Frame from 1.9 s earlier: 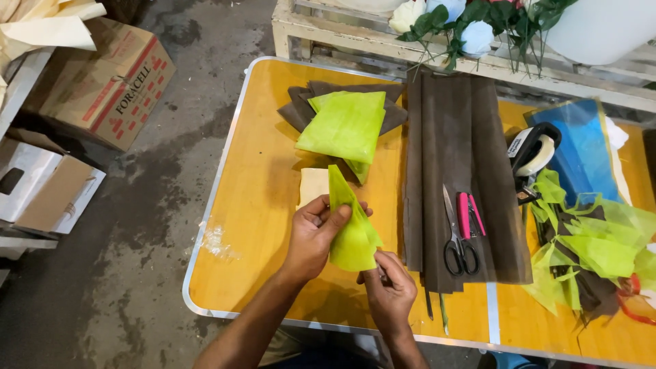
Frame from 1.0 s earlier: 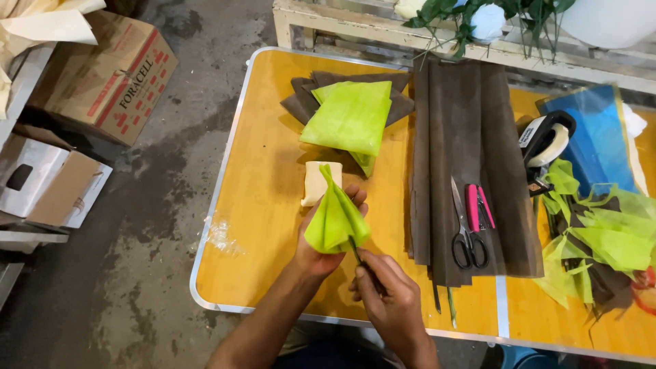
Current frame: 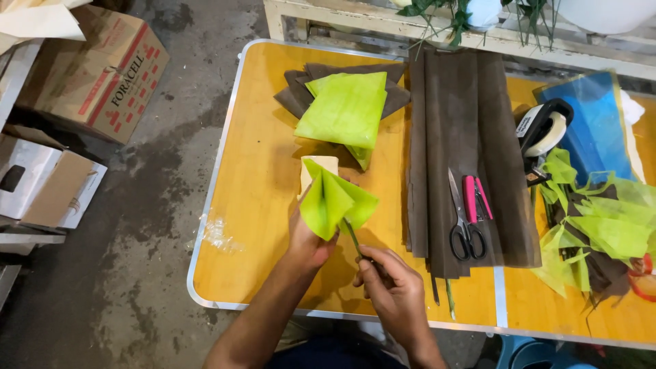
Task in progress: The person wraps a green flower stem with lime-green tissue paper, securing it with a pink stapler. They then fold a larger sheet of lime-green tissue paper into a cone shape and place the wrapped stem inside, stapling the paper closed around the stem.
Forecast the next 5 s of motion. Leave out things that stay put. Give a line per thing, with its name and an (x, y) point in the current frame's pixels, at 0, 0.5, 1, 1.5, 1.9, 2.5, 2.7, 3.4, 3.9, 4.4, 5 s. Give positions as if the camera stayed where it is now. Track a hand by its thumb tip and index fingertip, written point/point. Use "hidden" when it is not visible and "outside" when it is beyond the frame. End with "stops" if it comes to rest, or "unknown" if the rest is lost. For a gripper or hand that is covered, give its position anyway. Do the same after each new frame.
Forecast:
pleated lime-green tissue paper: (332, 202) (333, 210) (335, 211) (335, 215) (332, 214) (335, 224) (339, 233) (332, 239) (333, 241) (308, 227) (304, 209)
thin dark green flower stem: (359, 249) (368, 254) (364, 250) (373, 251) (368, 252) (373, 253) hidden hidden hidden (346, 263) (358, 258)
left hand: (321, 178)/(341, 181) (309, 179)/(335, 183) (312, 186)/(323, 190) (333, 210)/(340, 204) (329, 207)/(339, 203) (329, 214)/(339, 209) (332, 222)/(341, 220) (317, 218)/(335, 221) (324, 225)/(336, 230) (293, 189)/(300, 192) (283, 181)/(290, 183)
right hand: (361, 266)/(358, 250) (371, 267)/(369, 253) (368, 263)/(364, 248) (372, 262)/(371, 249) (366, 263)/(369, 254) (371, 261)/(373, 254) (373, 266)/(373, 253) (371, 264)/(373, 260) (373, 268)/(375, 261) (354, 282)/(353, 273) (375, 279)/(376, 274)

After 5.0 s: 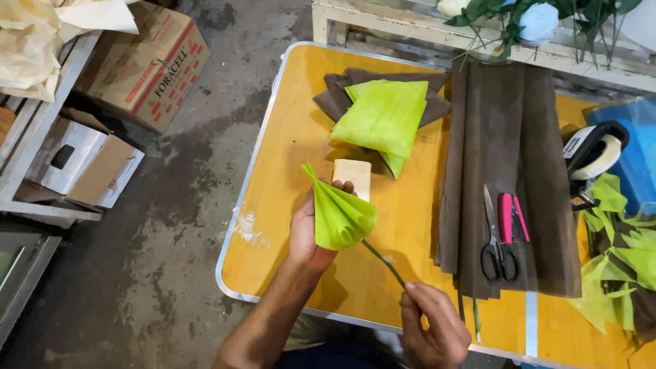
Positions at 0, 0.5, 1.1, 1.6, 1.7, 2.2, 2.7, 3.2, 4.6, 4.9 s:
pleated lime-green tissue paper: (337, 213) (338, 218) (356, 227) (358, 229) (361, 232) (356, 241) (365, 247) (365, 257) (374, 252) (373, 253)
left hand: (319, 183)/(326, 186) (313, 186)/(323, 188) (337, 208)/(353, 202) (335, 208)/(354, 207) (342, 210)/(358, 212) (343, 218)/(361, 224) (347, 227)/(356, 231) (354, 238)/(369, 242) (356, 222)/(363, 222) (360, 217)/(375, 223)
right hand: (407, 291)/(408, 287) (402, 285)/(402, 276) (389, 283)/(392, 270) (388, 283)/(391, 270) (389, 284)/(391, 272) (387, 287)/(388, 281) (382, 292)/(391, 281) (394, 290)/(399, 285) (388, 288)/(397, 275) (392, 285)/(393, 273)

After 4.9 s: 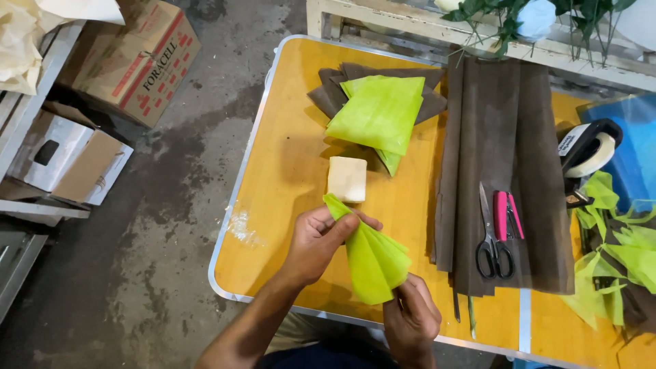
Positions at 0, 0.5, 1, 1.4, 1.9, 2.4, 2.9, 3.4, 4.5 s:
pleated lime-green tissue paper: (370, 253) (372, 244) (330, 226) (326, 224) (329, 230) (320, 233) (343, 242) (325, 238) (321, 230)
left hand: (356, 216)/(372, 222) (339, 211)/(353, 197) (308, 185)/(320, 185) (307, 187)/(321, 189) (304, 190)/(322, 197) (298, 193)/(312, 203) (314, 197)/(334, 211) (302, 195)/(321, 203) (304, 185)/(319, 192)
right hand: (388, 284)/(389, 272) (389, 282)/(392, 276) (377, 285)/(379, 275) (387, 284)/(387, 276) (371, 283)/(371, 268) (374, 283)/(375, 269) (370, 278)/(371, 272) (367, 284)/(372, 276) (370, 290)/(370, 270)

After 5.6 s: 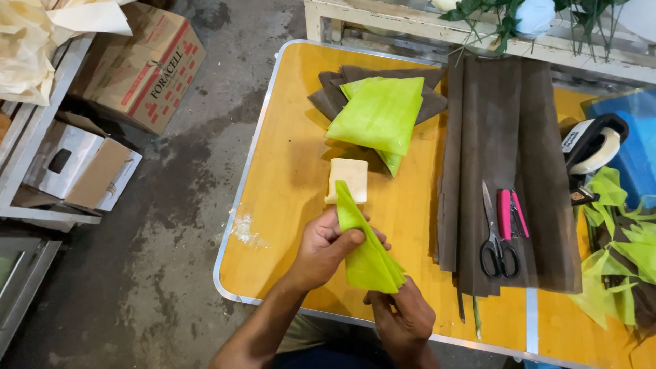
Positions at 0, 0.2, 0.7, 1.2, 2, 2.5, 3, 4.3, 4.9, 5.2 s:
pleated lime-green tissue paper: (366, 246) (370, 249) (367, 222) (378, 217) (375, 232) (368, 228) (357, 211) (353, 231) (367, 237) (375, 245)
thin dark green flower stem: (391, 300) (392, 301) (385, 269) (388, 265) (393, 278) (389, 276) (373, 257) (389, 278) (408, 225) (408, 225)
left hand: (363, 233)/(366, 223) (369, 236)/(371, 214) (364, 203)/(363, 192) (375, 221)/(374, 211) (368, 209)/(373, 197) (362, 205)/(364, 203) (346, 190)/(346, 189) (337, 196)/(342, 204) (361, 207)/(365, 206) (371, 214)/(374, 209)
right hand: (373, 284)/(373, 290) (367, 289)/(374, 286) (370, 261)/(364, 262) (375, 258)/(370, 266) (377, 269)/(374, 269) (373, 266)/(369, 273) (418, 298)/(409, 270) (374, 274)/(379, 254) (503, 222)/(504, 225) (505, 213)/(515, 205)

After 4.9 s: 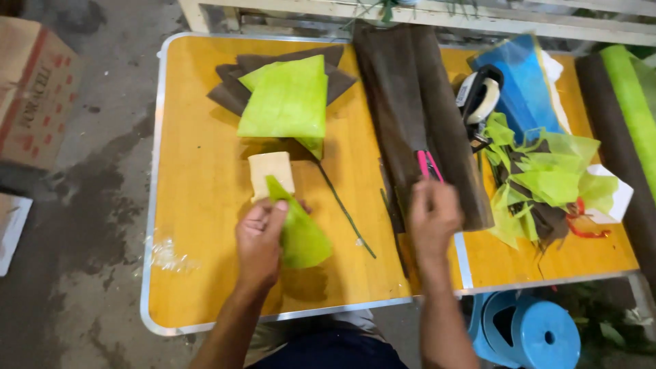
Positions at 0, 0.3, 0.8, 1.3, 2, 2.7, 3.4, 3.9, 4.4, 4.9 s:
pleated lime-green tissue paper: (298, 230) (308, 235) (305, 241) (301, 228) (305, 222) (305, 228) (299, 246) (299, 247) (307, 260) (284, 232)
pink stapler: (428, 166) (422, 165) (438, 200) (327, 244) (325, 247) (329, 243) (320, 244) (310, 219) (320, 225) (330, 231)
left hand: (285, 201)/(290, 200) (296, 206)/(300, 200) (292, 215)/(298, 212) (299, 229)/(306, 225) (301, 236)/(309, 235) (303, 237)/(310, 239) (290, 226)/(297, 232) (292, 223)/(298, 229) (311, 231)/(313, 234) (272, 205)/(283, 208)
right hand: (420, 183)/(421, 186) (423, 174)/(430, 164) (448, 203)/(438, 184) (315, 247)/(324, 227) (310, 250)/(319, 230) (315, 246)/(315, 242) (312, 238)/(305, 242) (304, 233)/(300, 227) (317, 230)/(315, 232) (493, 198)/(494, 199)

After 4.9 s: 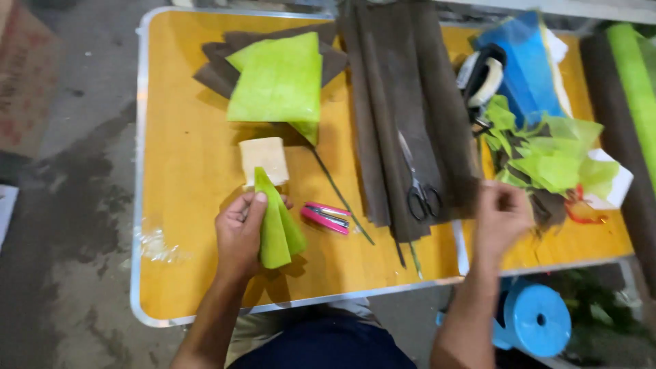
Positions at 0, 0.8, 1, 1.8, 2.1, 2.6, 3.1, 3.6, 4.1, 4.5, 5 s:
pleated lime-green tissue paper: (276, 222) (256, 217) (247, 211) (241, 196) (245, 196) (243, 197) (245, 198) (267, 210) (273, 213) (269, 212) (257, 209)
thin dark green flower stem: (340, 196) (332, 184) (347, 191) (301, 263) (298, 263) (298, 263) (297, 262) hidden hidden hidden (293, 274)
left hand: (263, 194)/(274, 197) (229, 194)/(246, 186) (225, 188)/(244, 186) (224, 170)/(249, 164) (231, 170)/(253, 166) (229, 169)/(252, 166) (222, 174)/(246, 165) (243, 178)/(265, 176) (242, 187)/(273, 184) (239, 189)/(263, 182) (236, 189)/(255, 183)
right hand: (491, 184)/(492, 186) (335, 190)/(335, 181) (351, 204)/(350, 187) (309, 283)/(305, 264) (305, 281)/(300, 264) (306, 279)/(302, 264) (302, 279)/(298, 262) (293, 266)/(291, 249) (295, 264)/(297, 251) (294, 266)/(293, 254) (290, 285)/(285, 258)

